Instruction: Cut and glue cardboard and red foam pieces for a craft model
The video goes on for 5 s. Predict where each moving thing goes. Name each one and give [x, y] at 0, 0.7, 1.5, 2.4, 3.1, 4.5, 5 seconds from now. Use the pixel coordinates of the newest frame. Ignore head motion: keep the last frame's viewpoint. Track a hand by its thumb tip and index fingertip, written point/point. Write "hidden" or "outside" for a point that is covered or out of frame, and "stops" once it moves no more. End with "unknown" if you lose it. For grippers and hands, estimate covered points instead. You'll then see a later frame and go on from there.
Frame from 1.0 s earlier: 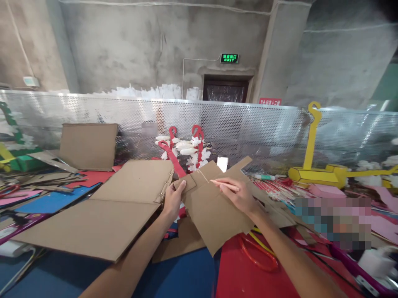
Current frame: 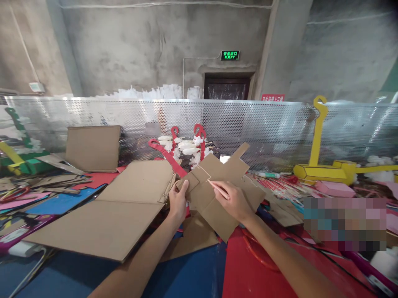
notched brown cardboard sheet: [223, 192] [224, 189] hidden [221, 186] [216, 172] [205, 150] [207, 146]
red hook-shaped piece with cardboard tab: [170, 160] [168, 160] hidden [167, 159] [156, 161] [130, 176] [142, 181]
slim pink marking pen: [220, 190] [208, 202] [202, 209] [220, 189] hidden [231, 182] [222, 233]
right hand: [217, 190]/[210, 183] [207, 203]/[198, 196] [202, 209]/[192, 204] [218, 189]/[211, 183] [240, 175]/[244, 170] [240, 179]/[236, 179] [208, 197]/[203, 191]

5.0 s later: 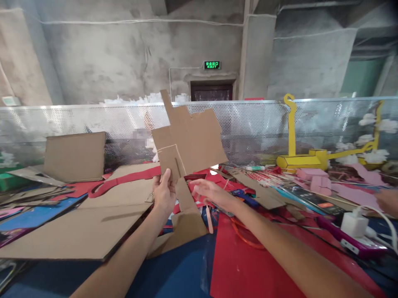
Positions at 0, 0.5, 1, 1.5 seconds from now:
notched brown cardboard sheet: [190, 141] [209, 148] [202, 152] [184, 154]
red hook-shaped piece with cardboard tab: [126, 178] [140, 181] [136, 192] [125, 197]
left hand: [170, 169]/[165, 172] [188, 178]/[179, 185] [189, 181]/[187, 184] [179, 176]/[179, 176]
right hand: [193, 188]/[189, 185] [193, 183]/[196, 184] [189, 188]/[193, 190] [228, 216]/[232, 207]

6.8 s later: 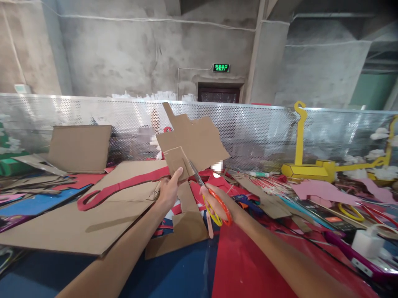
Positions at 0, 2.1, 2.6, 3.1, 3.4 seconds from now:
left hand: [182, 169]/[181, 164] [183, 168]/[185, 166] [185, 170]/[186, 167] [187, 171]/[187, 168] [188, 171]/[189, 169]

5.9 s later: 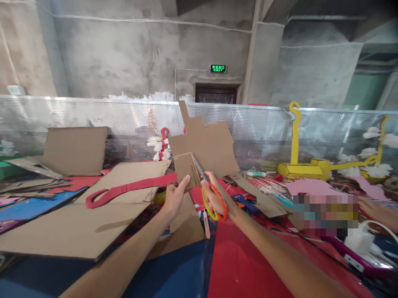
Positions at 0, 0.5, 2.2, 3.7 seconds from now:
notched brown cardboard sheet: [204, 148] [193, 143] [222, 164] [143, 158]
red hook-shaped piece with cardboard tab: [133, 185] [132, 191] [151, 193] [142, 195]
scissors with yellow and orange handles: [210, 193] [215, 183] [261, 173] [209, 197]
left hand: [190, 176]/[190, 174] [186, 174]/[186, 170] [195, 179]/[207, 190] [168, 170]/[175, 171]
right hand: [201, 179]/[199, 178] [209, 173]/[213, 175] [243, 165]/[246, 165] [197, 188]/[203, 195]

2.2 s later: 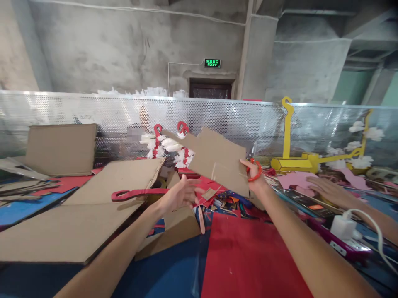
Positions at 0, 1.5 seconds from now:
notched brown cardboard sheet: [216, 161] [134, 156]
red hook-shaped piece with cardboard tab: [143, 192] [134, 194]
scissors with yellow and orange handles: [254, 168] [202, 193]
left hand: [189, 176]/[201, 187] [161, 167]/[169, 169]
right hand: [237, 160]/[240, 161] [191, 185]/[197, 191]

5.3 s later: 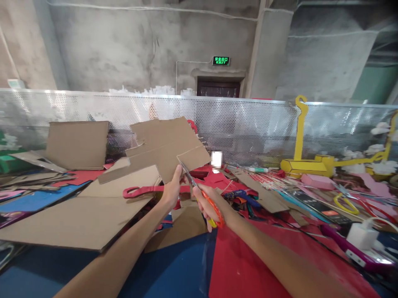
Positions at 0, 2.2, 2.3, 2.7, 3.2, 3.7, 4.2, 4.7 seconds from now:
notched brown cardboard sheet: hidden [189, 151] [198, 155] [216, 146] [239, 154] [240, 157] [243, 158] [243, 162]
red hook-shaped piece with cardboard tab: hidden [150, 191] [150, 191] [150, 191] [148, 191] [143, 195] [141, 192] [142, 182]
scissors with yellow and orange handles: [204, 199] [215, 225] stops
right hand: [193, 187]/[195, 198] [205, 188]/[206, 191] [207, 179]/[206, 182] [226, 163]/[228, 164] [257, 158]/[257, 158] [259, 160]/[259, 159] [263, 159]/[261, 158] [261, 163]/[266, 163]

